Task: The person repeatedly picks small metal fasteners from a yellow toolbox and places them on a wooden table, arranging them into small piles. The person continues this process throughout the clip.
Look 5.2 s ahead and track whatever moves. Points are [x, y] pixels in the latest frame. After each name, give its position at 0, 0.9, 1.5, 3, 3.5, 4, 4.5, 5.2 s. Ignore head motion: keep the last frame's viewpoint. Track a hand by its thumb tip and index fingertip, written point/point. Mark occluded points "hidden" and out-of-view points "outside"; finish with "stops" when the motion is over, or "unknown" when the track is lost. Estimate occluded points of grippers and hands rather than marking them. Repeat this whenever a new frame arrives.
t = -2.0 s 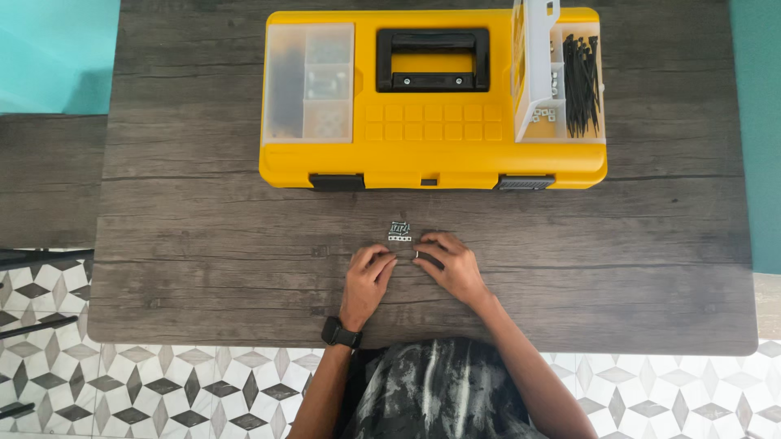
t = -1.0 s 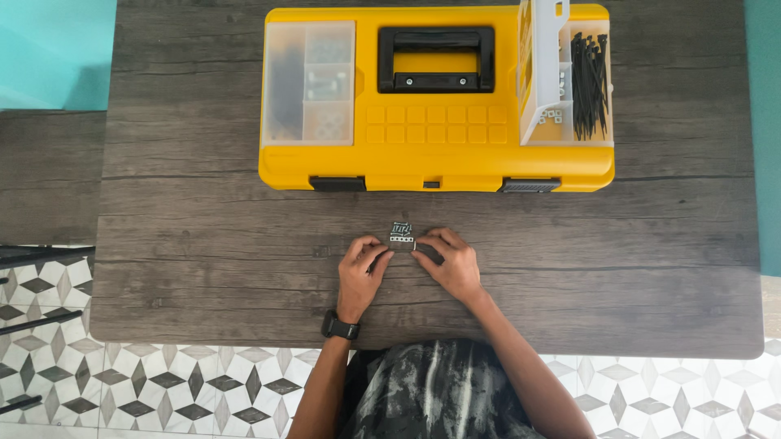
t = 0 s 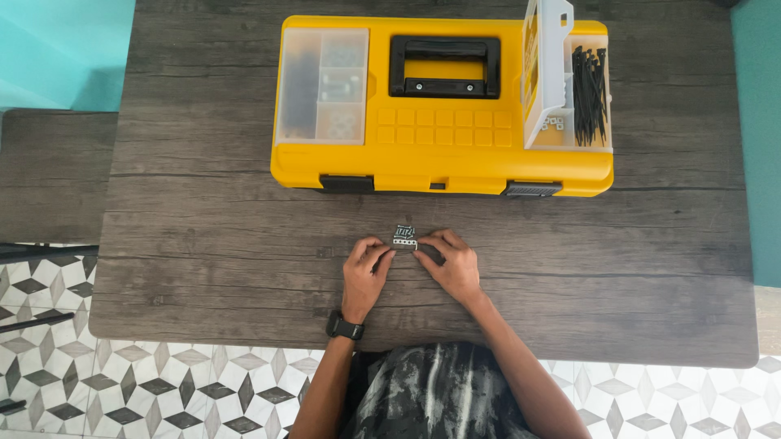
small silver screw: [417, 246] [418, 245] [423, 221] [420, 227] stops
left hand: [394, 252]/[390, 248] [393, 254]/[391, 248] [415, 216]/[409, 206] [385, 229]/[393, 218] stops
right hand: [417, 254]/[421, 241] [416, 254]/[422, 238] [430, 229]/[430, 223] [425, 231]/[424, 222] [426, 231]/[425, 223] [522, 206]/[516, 205] [547, 123]/[550, 120] [583, 158]/[579, 169]

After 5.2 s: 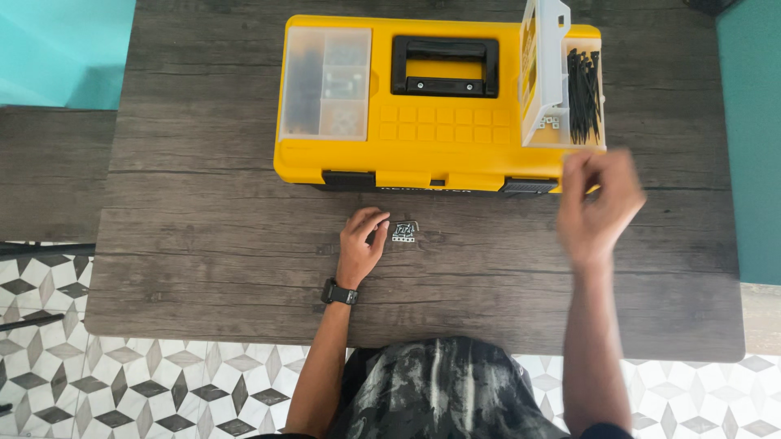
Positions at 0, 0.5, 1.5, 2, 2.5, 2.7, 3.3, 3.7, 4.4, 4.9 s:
silver square nut: hidden [433, 255] [390, 246] [390, 245] [392, 244] [392, 244] [392, 244] [397, 245] [390, 241] [390, 241]
silver square nut: hidden hidden hidden hidden hidden hidden [557, 131] [495, 230] [464, 252] [426, 246]
left hand: [385, 222]/[387, 214] [429, 259]/[430, 245] [390, 254]/[388, 246] [391, 250]/[387, 244] [392, 247]/[388, 243] [392, 247]/[388, 244] [393, 247]/[389, 243] [398, 250]/[392, 244] [460, 261]/[462, 249] [425, 255]/[427, 246]
right hand: [577, 156]/[574, 167] [441, 257]/[435, 258] [536, 127]/[537, 113] [539, 123]/[542, 117] [546, 122]/[550, 131] [543, 122]/[547, 122] [567, 128]/[563, 134] [502, 228]/[494, 231] [470, 252]/[459, 255] [507, 220]/[504, 211]

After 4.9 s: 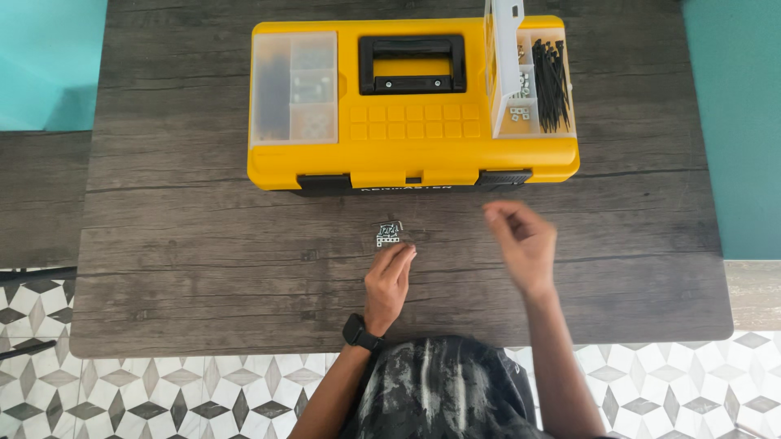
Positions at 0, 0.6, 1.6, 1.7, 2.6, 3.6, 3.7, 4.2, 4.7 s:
silver square nut: [412, 246] [394, 249] [388, 247] stops
silver square nut: hidden hidden hidden hidden hidden hidden hidden [551, 122] [451, 245]
left hand: [412, 256]/[414, 247] [392, 263]/[395, 251] [392, 253]/[388, 247] [390, 251]/[386, 245] [390, 247]/[382, 246] [388, 248]/[381, 245] [387, 247]/[381, 245] [388, 249]/[382, 245] [440, 261]/[434, 246]
right hand: [490, 216]/[486, 207] [516, 119]/[522, 105] [525, 117]/[528, 119] [524, 117]/[528, 118] [524, 118]/[527, 121] [524, 118]/[528, 121] [524, 118]/[528, 120] [560, 122]/[554, 127] [458, 247]/[452, 247]

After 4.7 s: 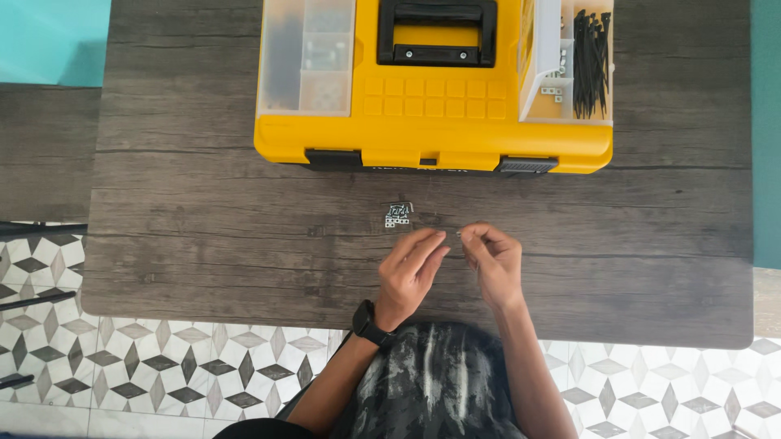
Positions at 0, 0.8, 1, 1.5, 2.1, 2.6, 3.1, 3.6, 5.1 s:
silver square nut: [460, 232] [446, 239] [431, 234] [399, 231] [399, 228] [396, 225] [394, 226] [395, 226] [412, 222]
left hand: [447, 249]/[442, 232] [439, 251]/[441, 238] [430, 247]/[431, 236] [402, 242]/[403, 233] [401, 234]/[395, 226] [399, 231]/[393, 223] [400, 230]/[392, 223] [397, 230]/[390, 223] [466, 265]/[470, 248]
right hand: [467, 234]/[461, 234] [455, 246]/[445, 241] [466, 228]/[461, 222] [545, 94]/[546, 87] [536, 98]/[545, 85] [535, 98]/[544, 87] [539, 97]/[547, 93] [542, 98]/[553, 103] [470, 254]/[464, 243]

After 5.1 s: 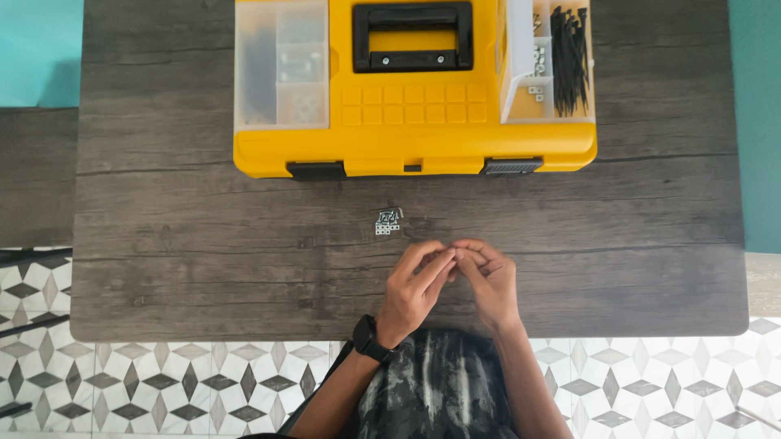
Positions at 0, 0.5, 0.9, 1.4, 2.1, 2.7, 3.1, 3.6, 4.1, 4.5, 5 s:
silver square nut: [455, 251] [447, 247] [438, 245] [418, 234] [405, 233] [414, 233] stops
silver square nut: hidden hidden hidden hidden hidden hidden hidden hidden [537, 136] [496, 199] [479, 213]
left hand: [452, 265]/[455, 248] [436, 256]/[441, 242] [431, 249]/[436, 240] [416, 238]/[415, 231] [405, 238]/[404, 227] [413, 243]/[416, 233] [411, 243]/[412, 233] [415, 245]/[417, 236] [415, 243]/[415, 234] [410, 244]/[411, 236] [413, 245]/[412, 240]
right hand: [458, 254]/[451, 243] [458, 255]/[444, 248] [447, 259]/[435, 247] [497, 185]/[495, 172] [534, 79]/[551, 87] [521, 87]/[537, 83] [535, 93]/[538, 83] [541, 94]/[544, 87] [536, 137]/[547, 140] [495, 198]/[503, 202] [478, 214]/[484, 216]

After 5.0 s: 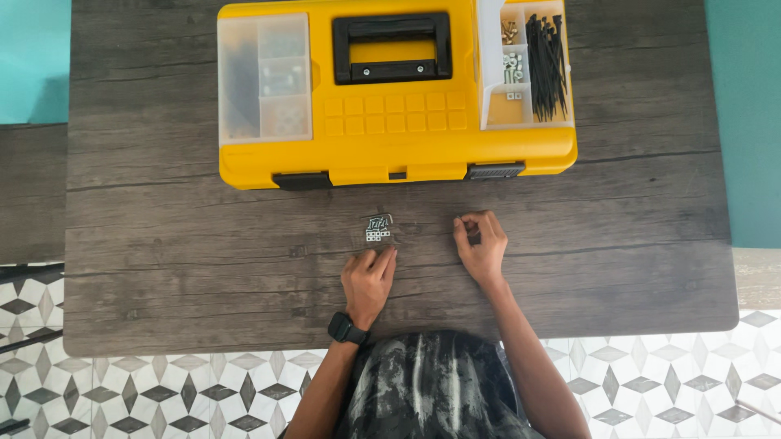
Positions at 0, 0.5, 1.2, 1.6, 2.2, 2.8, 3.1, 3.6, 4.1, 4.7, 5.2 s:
silver square nut: [459, 218] [457, 221] [455, 222] [455, 221] [455, 222] [439, 227] [395, 242] [392, 242] stops
left hand: [394, 253]/[392, 248] [388, 248]/[381, 243] [384, 246]/[375, 242] [383, 245]/[373, 242] [381, 247]/[373, 243] [375, 247]/[367, 244] [360, 246]/[354, 244] [359, 246]/[354, 241] [362, 246]/[358, 242] [367, 246]/[362, 242] [368, 246]/[366, 243]
right hand: [458, 220]/[464, 221] [457, 222]/[463, 222] [456, 223]/[462, 224] [455, 224]/[461, 225] [454, 224]/[460, 225] [439, 230]/[444, 228] [399, 247]/[401, 244] [398, 251]/[399, 242] [395, 248]/[396, 246] stops

